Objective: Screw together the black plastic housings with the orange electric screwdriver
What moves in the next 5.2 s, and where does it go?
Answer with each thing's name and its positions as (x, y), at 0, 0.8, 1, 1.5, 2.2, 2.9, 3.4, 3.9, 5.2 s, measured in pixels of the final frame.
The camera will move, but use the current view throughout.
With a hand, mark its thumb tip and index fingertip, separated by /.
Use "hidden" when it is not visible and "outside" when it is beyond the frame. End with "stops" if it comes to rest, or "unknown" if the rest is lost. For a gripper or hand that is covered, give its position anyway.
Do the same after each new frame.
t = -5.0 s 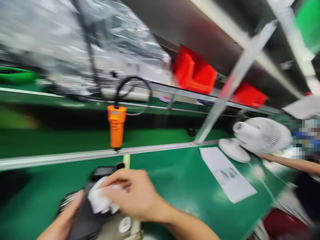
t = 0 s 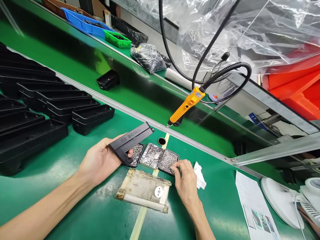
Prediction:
black plastic housing: (130, 142) (130, 142) (130, 142) (142, 150) (170, 174) (157, 196) (158, 193) stops
left hand: (118, 141)/(131, 136) (116, 142)/(130, 135) (117, 142)/(130, 135) (130, 148)/(145, 144) (159, 180)/(160, 154) (142, 197)/(151, 174) (146, 199)/(156, 175) (145, 172)/(150, 167) (160, 149)/(155, 154)
right hand: (175, 164)/(173, 168) (164, 189)/(160, 192) (163, 191)/(160, 192) (160, 189)/(160, 176) (183, 199)/(181, 169) (170, 211)/(173, 183) (174, 212)/(175, 183) (191, 198)/(184, 176) (184, 180)/(178, 173)

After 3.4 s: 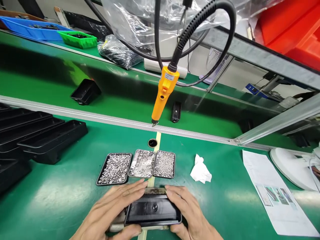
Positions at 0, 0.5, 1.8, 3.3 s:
left hand: (138, 223)/(143, 192) (132, 189)/(140, 180) (148, 155)/(145, 161) (143, 202)/(143, 212)
right hand: (174, 230)/(170, 192) (193, 204)/(181, 178) (183, 182)/(176, 175) (180, 183)/(173, 182)

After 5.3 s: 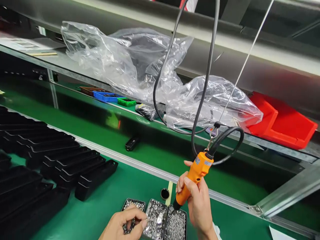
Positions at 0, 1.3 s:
orange electric screwdriver: (193, 179) (214, 203)
left hand: (147, 218)/(146, 229) (153, 234)/outside
right hand: (188, 173)/(190, 163) (189, 194)/(184, 194)

